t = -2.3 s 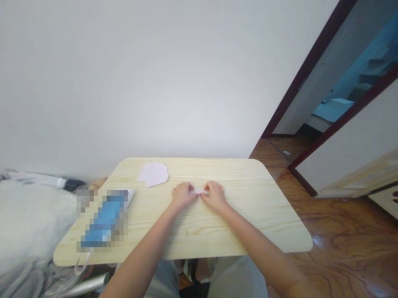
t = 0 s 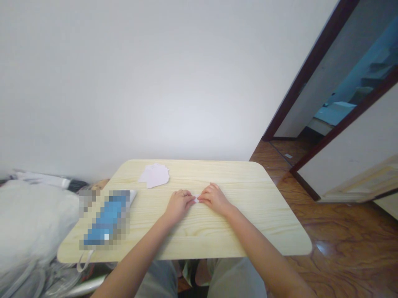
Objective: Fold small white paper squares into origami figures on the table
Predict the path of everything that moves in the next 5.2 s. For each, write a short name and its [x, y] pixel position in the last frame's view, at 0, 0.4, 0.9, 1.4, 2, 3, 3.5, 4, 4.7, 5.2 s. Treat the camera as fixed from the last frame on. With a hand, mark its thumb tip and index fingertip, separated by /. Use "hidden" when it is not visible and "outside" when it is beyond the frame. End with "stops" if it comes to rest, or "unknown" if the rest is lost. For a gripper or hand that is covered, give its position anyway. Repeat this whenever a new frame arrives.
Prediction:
left hand: [194, 201]/[197, 200] [194, 199]/[195, 200] [194, 198]/[195, 199] [194, 198]/[195, 199] [194, 202]/[198, 198] [196, 202]/[198, 196] [194, 199]/[196, 190] [198, 200]/[201, 199] [197, 196]/[196, 198] [197, 196]/[196, 198]
right hand: [199, 201]/[198, 200] [199, 198]/[199, 200] [199, 197]/[201, 198] [200, 198]/[201, 197] [200, 196]/[202, 194] [200, 196]/[199, 195] [203, 194]/[204, 197] stops

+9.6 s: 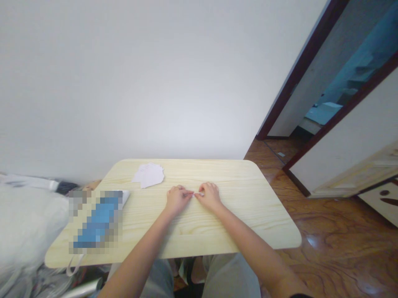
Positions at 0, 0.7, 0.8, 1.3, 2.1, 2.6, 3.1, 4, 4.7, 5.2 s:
left hand: [192, 195]/[193, 193] [192, 205]/[196, 195] [193, 206]/[196, 195] [193, 205]/[196, 195] [193, 187]/[195, 189] [197, 189]/[198, 189] [195, 192]/[197, 191] [192, 202]/[197, 200] stops
right hand: [196, 194]/[200, 191] [196, 194]/[201, 190] [197, 192]/[202, 190] [204, 190]/[205, 189] [201, 187]/[203, 187] [200, 190]/[200, 188] [200, 193]/[199, 191] [202, 202]/[200, 201] stops

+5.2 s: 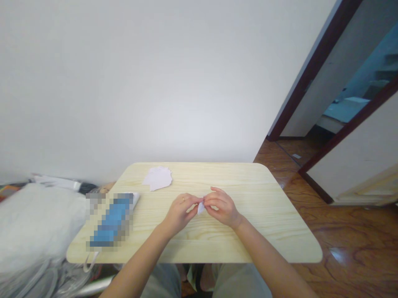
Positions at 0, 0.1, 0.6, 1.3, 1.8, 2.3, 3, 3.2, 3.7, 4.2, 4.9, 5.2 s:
small white folded origami paper: [201, 205] [201, 204] [203, 207] [203, 208] [202, 204] [199, 201] [199, 199] [199, 199] [199, 197] [197, 199] [199, 199] [201, 195]
left hand: [198, 207]/[204, 201] [198, 207]/[204, 198] [198, 208]/[205, 202] [199, 209]/[201, 204] [201, 209]/[200, 206] [201, 206]/[200, 204] [200, 203]/[201, 200] [200, 203]/[200, 200] [203, 201]/[203, 197] [201, 201]/[200, 198] [201, 202]/[201, 199] [202, 198]/[203, 195]
right hand: [207, 206]/[204, 206] [207, 206]/[205, 206] [206, 208]/[205, 208] [205, 209]/[205, 209] [206, 209]/[206, 206] [206, 204]/[205, 203] [205, 201]/[204, 201] [206, 201]/[204, 202] [206, 199]/[203, 198] [205, 199]/[203, 200] [205, 198]/[203, 200] [207, 197]/[205, 194]

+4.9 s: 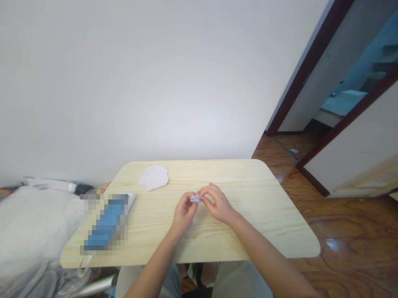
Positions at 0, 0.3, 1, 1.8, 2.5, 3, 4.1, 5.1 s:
small white folded origami paper: [195, 198] [197, 194] [202, 190] [201, 190] [201, 190] [202, 195] stops
left hand: [198, 201]/[198, 198] [198, 197]/[199, 194] [199, 194]/[199, 192] [200, 194]/[201, 192] [201, 192]/[201, 191] [203, 194]/[203, 193] [203, 199]/[199, 191] [201, 197]/[198, 192]

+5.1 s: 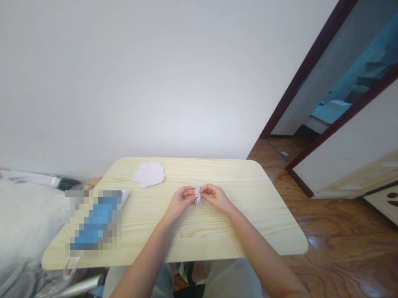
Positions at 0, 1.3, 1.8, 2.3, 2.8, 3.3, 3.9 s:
left hand: [198, 196]/[195, 190] [196, 195]/[192, 193] [194, 193]/[198, 196] [192, 192]/[193, 189] [193, 192]/[194, 188] [196, 195]/[197, 188] [196, 197]/[196, 187]

